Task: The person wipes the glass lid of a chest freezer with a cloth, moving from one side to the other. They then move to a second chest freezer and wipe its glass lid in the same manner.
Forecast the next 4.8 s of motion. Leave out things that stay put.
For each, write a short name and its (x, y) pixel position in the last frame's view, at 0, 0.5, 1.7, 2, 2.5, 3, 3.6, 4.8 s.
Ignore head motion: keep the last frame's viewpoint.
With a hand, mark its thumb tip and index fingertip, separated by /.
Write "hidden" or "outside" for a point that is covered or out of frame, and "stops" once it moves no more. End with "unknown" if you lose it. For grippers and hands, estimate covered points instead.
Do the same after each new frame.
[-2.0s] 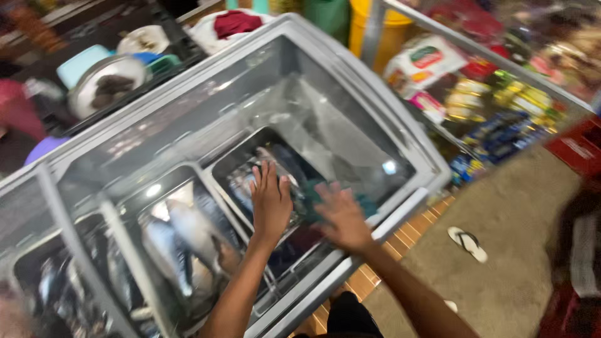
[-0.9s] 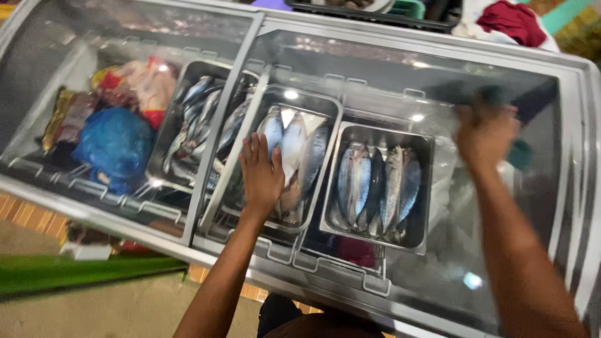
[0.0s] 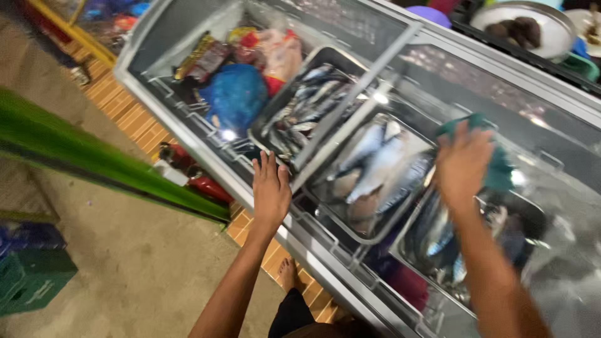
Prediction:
teal cleaning cloth: (477, 153) (297, 215) (210, 158) (186, 133) (143, 95) (131, 79) (131, 57) (177, 94)
left hand: (283, 166)/(271, 152) (238, 175)/(226, 164) (217, 160)/(194, 167) (198, 138)/(173, 143) (150, 97)/(131, 104) (136, 87)/(124, 90) (134, 53)/(121, 51) (181, 98)/(170, 94)
right hand: (446, 142)/(466, 124) (284, 236)/(275, 217) (220, 131)/(217, 121) (213, 109)/(213, 88) (173, 56)/(175, 38) (166, 49)/(169, 32) (162, 48)/(165, 31) (183, 54)/(185, 38)

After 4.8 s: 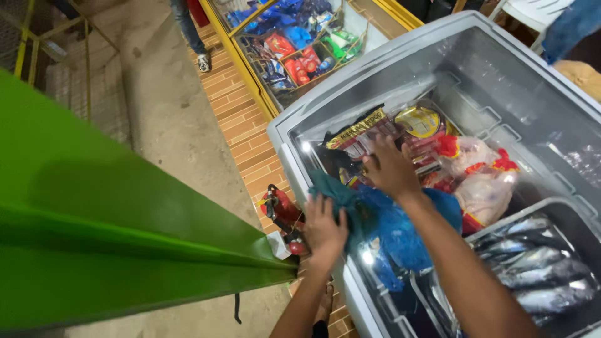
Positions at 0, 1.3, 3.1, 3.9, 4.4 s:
teal cleaning cloth: (338, 202) (505, 179) outside outside outside
left hand: (341, 210)/(329, 199) (334, 174)/(339, 164) (342, 88)/(323, 75) (518, 206)/(505, 180) (531, 235)/(511, 205)
right hand: (366, 159)/(375, 139) (487, 189)/(503, 158) outside outside (555, 300)/(595, 279)

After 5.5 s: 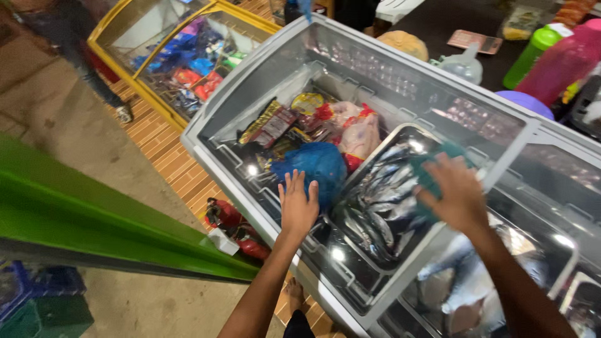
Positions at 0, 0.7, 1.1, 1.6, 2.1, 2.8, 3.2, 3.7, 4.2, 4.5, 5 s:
teal cleaning cloth: (439, 177) (280, 201) (367, 122) (228, 151) (313, 75) (207, 143) (194, 139) (195, 132) (198, 141) (193, 131) (286, 91)
left hand: (314, 183)/(302, 172) (260, 185)/(248, 177) (228, 180)/(219, 178) (216, 160)/(202, 158) (206, 161)/(195, 155) (193, 158)/(188, 157) (192, 161)/(186, 161) (185, 161)/(181, 163) (188, 160)/(180, 164) (188, 157)/(180, 162) (190, 157)/(184, 159)
right hand: (414, 195)/(424, 168) (275, 234)/(271, 206) (344, 137)/(351, 114) (223, 174)/(216, 154) (297, 83)/(308, 68) (206, 156)/(200, 143) (190, 154)/(184, 142) (191, 148)/(181, 141) (196, 153)/(187, 149) (188, 147)/(180, 138) (281, 99)/(280, 86)

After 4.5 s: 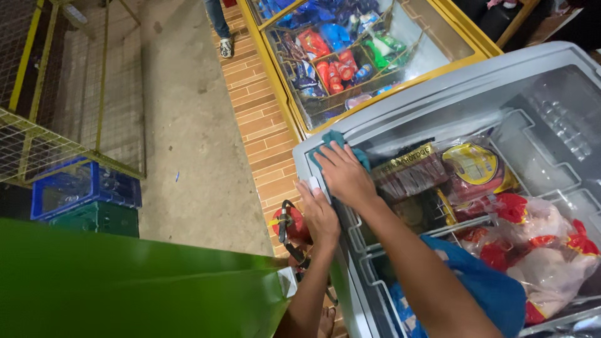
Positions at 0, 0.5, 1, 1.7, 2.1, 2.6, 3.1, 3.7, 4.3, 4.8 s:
teal cleaning cloth: (338, 155) (525, 159) (382, 208) outside (382, 253) outside (349, 181) (457, 137) (335, 173) (534, 127)
right hand: (323, 176)/(316, 157) (507, 167)/(516, 145) (369, 233)/(367, 205) outside (362, 271)/(360, 243) (548, 161)/(573, 147) (341, 199)/(336, 182) (425, 156)/(434, 150) (332, 189)/(321, 172) (503, 134)/(512, 117)

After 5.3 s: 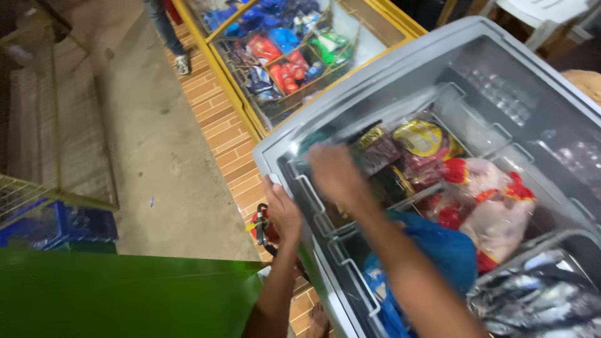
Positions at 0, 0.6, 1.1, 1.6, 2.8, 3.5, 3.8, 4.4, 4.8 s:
teal cleaning cloth: (324, 152) outside (565, 292) outside outside (399, 225) (439, 161) (401, 106) (365, 97)
left hand: (277, 185)/(264, 174) (344, 227)/(321, 207) (496, 275)/(457, 231) (537, 332)/(492, 281) (426, 296)/(406, 262) (358, 215)/(341, 196) (323, 180)/(311, 172) (285, 153)/(276, 145) (281, 146)/(272, 136)
right hand: (316, 166)/(312, 157) (578, 219)/(594, 208) (584, 303)/outside outside outside (390, 265)/(388, 234) (427, 175)/(428, 154) (382, 128)/(389, 109) (355, 107)/(348, 95)

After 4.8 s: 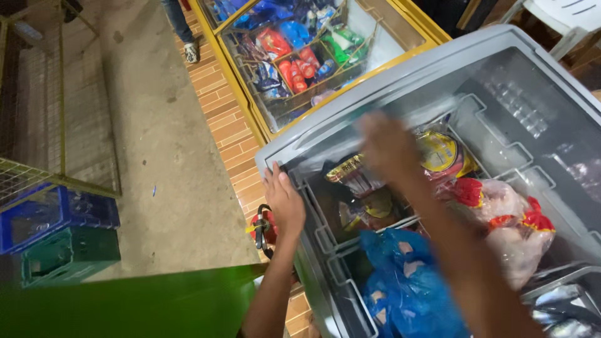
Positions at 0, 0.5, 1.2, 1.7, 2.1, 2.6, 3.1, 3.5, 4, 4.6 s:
teal cleaning cloth: (377, 130) (385, 119) outside outside outside outside outside outside outside hidden
left hand: (282, 176)/(273, 163) (275, 179)/(266, 166) (281, 224)/(276, 209) (513, 334)/(489, 284) outside outside outside outside outside outside
right hand: (366, 139)/(359, 125) (368, 140)/(372, 123) outside outside outside outside outside outside outside unknown

